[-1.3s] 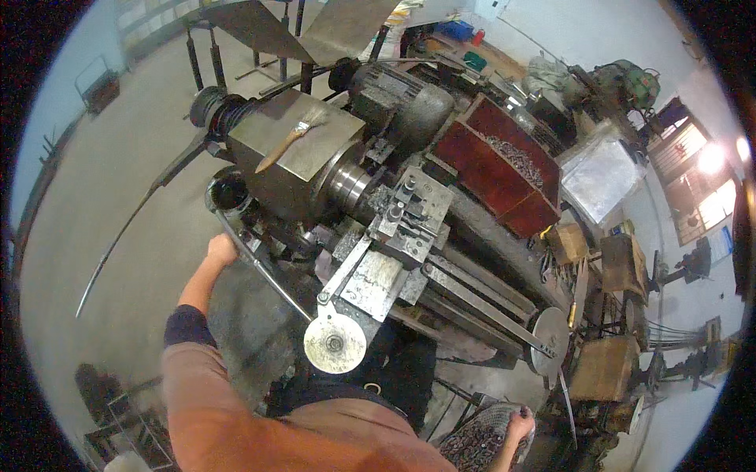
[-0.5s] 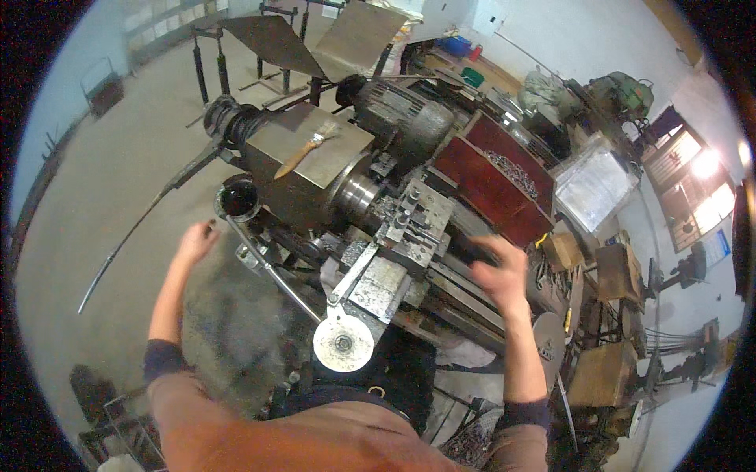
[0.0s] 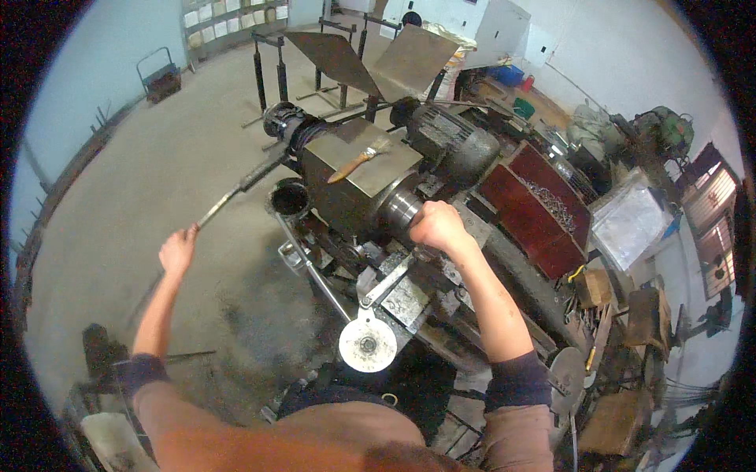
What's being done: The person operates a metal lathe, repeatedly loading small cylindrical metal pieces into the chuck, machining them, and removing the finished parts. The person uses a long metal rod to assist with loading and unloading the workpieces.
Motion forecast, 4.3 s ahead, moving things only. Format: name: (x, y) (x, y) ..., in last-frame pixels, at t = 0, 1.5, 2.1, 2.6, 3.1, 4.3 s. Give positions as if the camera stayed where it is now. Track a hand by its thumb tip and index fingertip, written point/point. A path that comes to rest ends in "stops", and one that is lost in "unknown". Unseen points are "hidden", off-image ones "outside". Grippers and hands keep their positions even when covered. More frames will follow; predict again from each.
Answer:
long steel collet lever: (215, 210) (277, 190) stops
left hand: (195, 226)/(185, 241) (438, 314)/(444, 327) (444, 330)/(448, 337) (390, 298)/(397, 291) (345, 249)/(348, 245) (334, 247)/(335, 242)
right hand: (417, 232)/(421, 224) (443, 345)/(448, 327) (446, 350)/(449, 331) (563, 262)/(578, 237) (373, 468)/(390, 441) (475, 471)/(484, 465)

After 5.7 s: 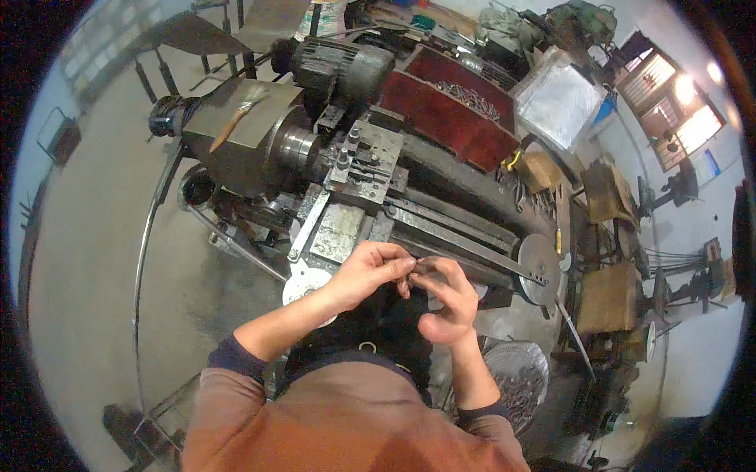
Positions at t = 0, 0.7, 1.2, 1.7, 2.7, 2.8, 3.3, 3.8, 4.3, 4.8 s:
long steel collet lever: (147, 231) (147, 231) (148, 240) (155, 224) (124, 208) (127, 201) (125, 217) stops
steel feed lever with gray disc: (576, 336) (576, 336) (576, 336) (576, 336) (576, 336) (576, 336) (576, 336) (576, 338) (555, 351) (551, 359)
small cylindrical metal piece: (417, 264) (339, 176) (326, 162) hidden hidden hidden hidden hidden hidden hidden
left hand: (411, 263)/(416, 272) (255, 225)/(254, 199) (153, 295)/(140, 288) (143, 301)/(139, 296) (118, 228)/(116, 223) (132, 219)/(127, 210) (207, 231)/(202, 227) (189, 222)/(188, 223) (216, 211)/(213, 211) (216, 209)/(213, 210)
right hand: (417, 313)/(418, 275) (357, 196)/(345, 177) (338, 174)/(333, 162) (337, 170)/(331, 162) (466, 235)/(464, 214) (492, 258)/(495, 239) (539, 312)/(539, 301) (565, 331)/(573, 329) (544, 371)/(549, 368) (541, 375)/(543, 380)

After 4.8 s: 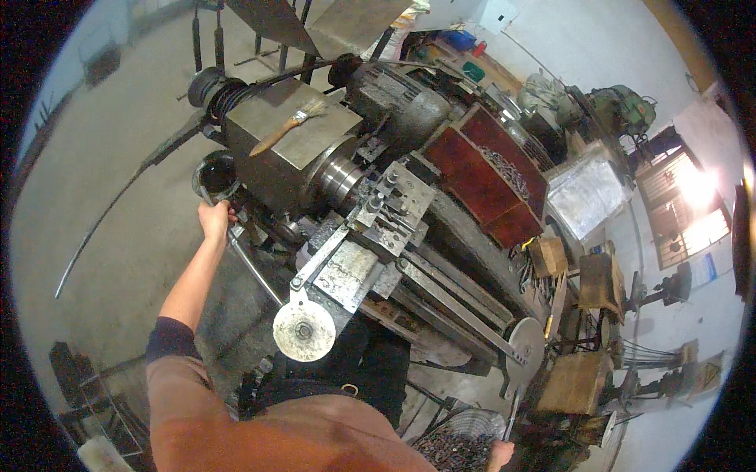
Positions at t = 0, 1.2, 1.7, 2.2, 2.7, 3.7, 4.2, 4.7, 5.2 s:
long steel collet lever: (134, 179) (134, 179) (134, 179) (134, 179) (134, 179) (134, 179) (146, 213) (131, 227) (131, 227)
steel feed lever with pale disc: (252, 267) (212, 306) (217, 297) (204, 307) stops
steel feed lever with gray disc: (509, 430) (509, 424) (509, 423) (544, 408) (545, 415) stops
lathe carriage with tool holder: (391, 210) (378, 228) (387, 223) (391, 230) (374, 231) stops
small cylindrical metal piece: hidden hidden hidden hidden hidden hidden hidden (317, 214) (345, 249)
left hand: (226, 201)/(223, 200) (161, 274)/(163, 277) (165, 262)/(163, 261) (161, 283)/(160, 288) (212, 225)/(206, 216) (186, 188)/(182, 178) (140, 243)/(129, 255) (245, 202)/(254, 210) (347, 253)/(343, 266)
right hand: (496, 441)/(496, 446) (500, 436)/(503, 442) (497, 433)/(499, 439) (532, 397)/(540, 398) (490, 415)/(506, 408) (429, 229)/(425, 205) (357, 188)/(362, 185) (335, 264)/(319, 227) (347, 286)/(344, 263)

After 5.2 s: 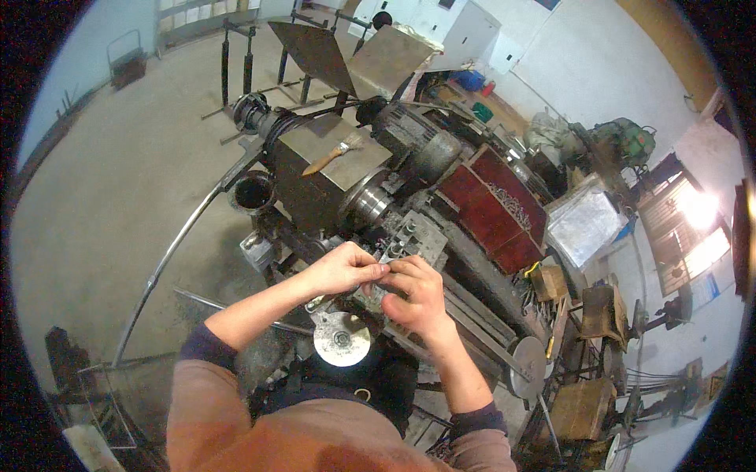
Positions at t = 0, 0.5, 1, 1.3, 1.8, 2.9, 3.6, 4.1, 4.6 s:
long steel collet lever: (189, 224) (190, 221) (170, 196) (164, 180) (177, 181) stops
steel feed lever with pale disc: (236, 309) (236, 309) (236, 309) (236, 309) (236, 309) (242, 313) (243, 303) (286, 276) (281, 276)
steel feed lever with gray disc: (550, 427) (550, 427) (550, 427) (550, 427) (550, 427) (521, 439) (517, 438) (533, 435) (515, 437)
small cylindrical metal piece: (385, 268) (382, 221) hidden hidden hidden hidden hidden hidden hidden
left hand: (387, 270)/(380, 283) (161, 228)/(164, 212) (135, 224)/(134, 226) (133, 197)/(136, 193) (248, 242)/(250, 236) (188, 263)/(188, 261) (183, 255)/(184, 255) (258, 215)/(258, 218) (254, 214)/(255, 219)
right hand: (386, 299)/(384, 279) (391, 229)/(387, 221) (393, 232)/(394, 223) (392, 229)/(391, 222) (511, 338)/(514, 324) (513, 443)/(518, 443) (509, 444)/(514, 447) (528, 433)/(531, 437) (508, 444)/(511, 449)

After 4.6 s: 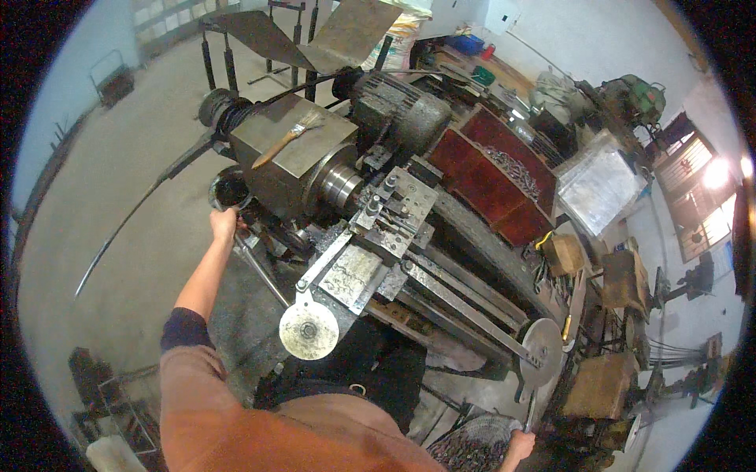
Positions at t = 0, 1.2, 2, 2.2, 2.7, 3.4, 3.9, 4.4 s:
long steel collet lever: (150, 192) (150, 192) (150, 192) (145, 196) (174, 211) (179, 204) stops
steel feed lever with gray disc: (527, 427) (565, 415) stops
left hand: (235, 206)/(237, 211) (247, 233)/(240, 235) (171, 191)/(170, 181) (128, 210)/(124, 215) (166, 252)/(152, 256) (388, 353)/(404, 341) (391, 350)/(402, 341) (393, 348)/(403, 340)
right hand: (521, 433)/(524, 438) (498, 422)/(501, 418) (392, 219)/(390, 197) (352, 201)/(358, 195) (362, 202)/(368, 193) (413, 391)/(394, 355) (415, 387)/(394, 354) (410, 385)/(396, 353)

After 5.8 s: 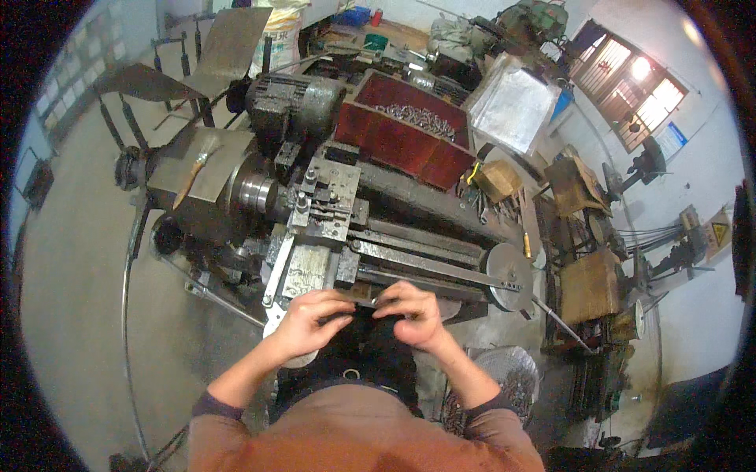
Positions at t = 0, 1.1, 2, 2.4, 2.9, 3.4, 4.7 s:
long steel collet lever: (128, 274) (128, 274) (128, 274) (128, 274) (128, 274) (129, 293) (108, 278)
small cylindrical metal piece: hidden hidden (482, 337) (407, 302) (330, 271) (287, 202) hidden
left hand: (347, 319)/(348, 309) (227, 268)/(222, 259) (254, 262)/(251, 249) (401, 311)/(391, 305) (325, 284)/(319, 283) (126, 329)/(118, 327) (198, 288)/(191, 284)
right hand: (396, 324)/(381, 310) (492, 391)/(498, 384) (475, 364)/(476, 342) (409, 346)/(403, 313) (359, 302)/(337, 283) (294, 213)/(296, 199) (422, 259)/(414, 233)

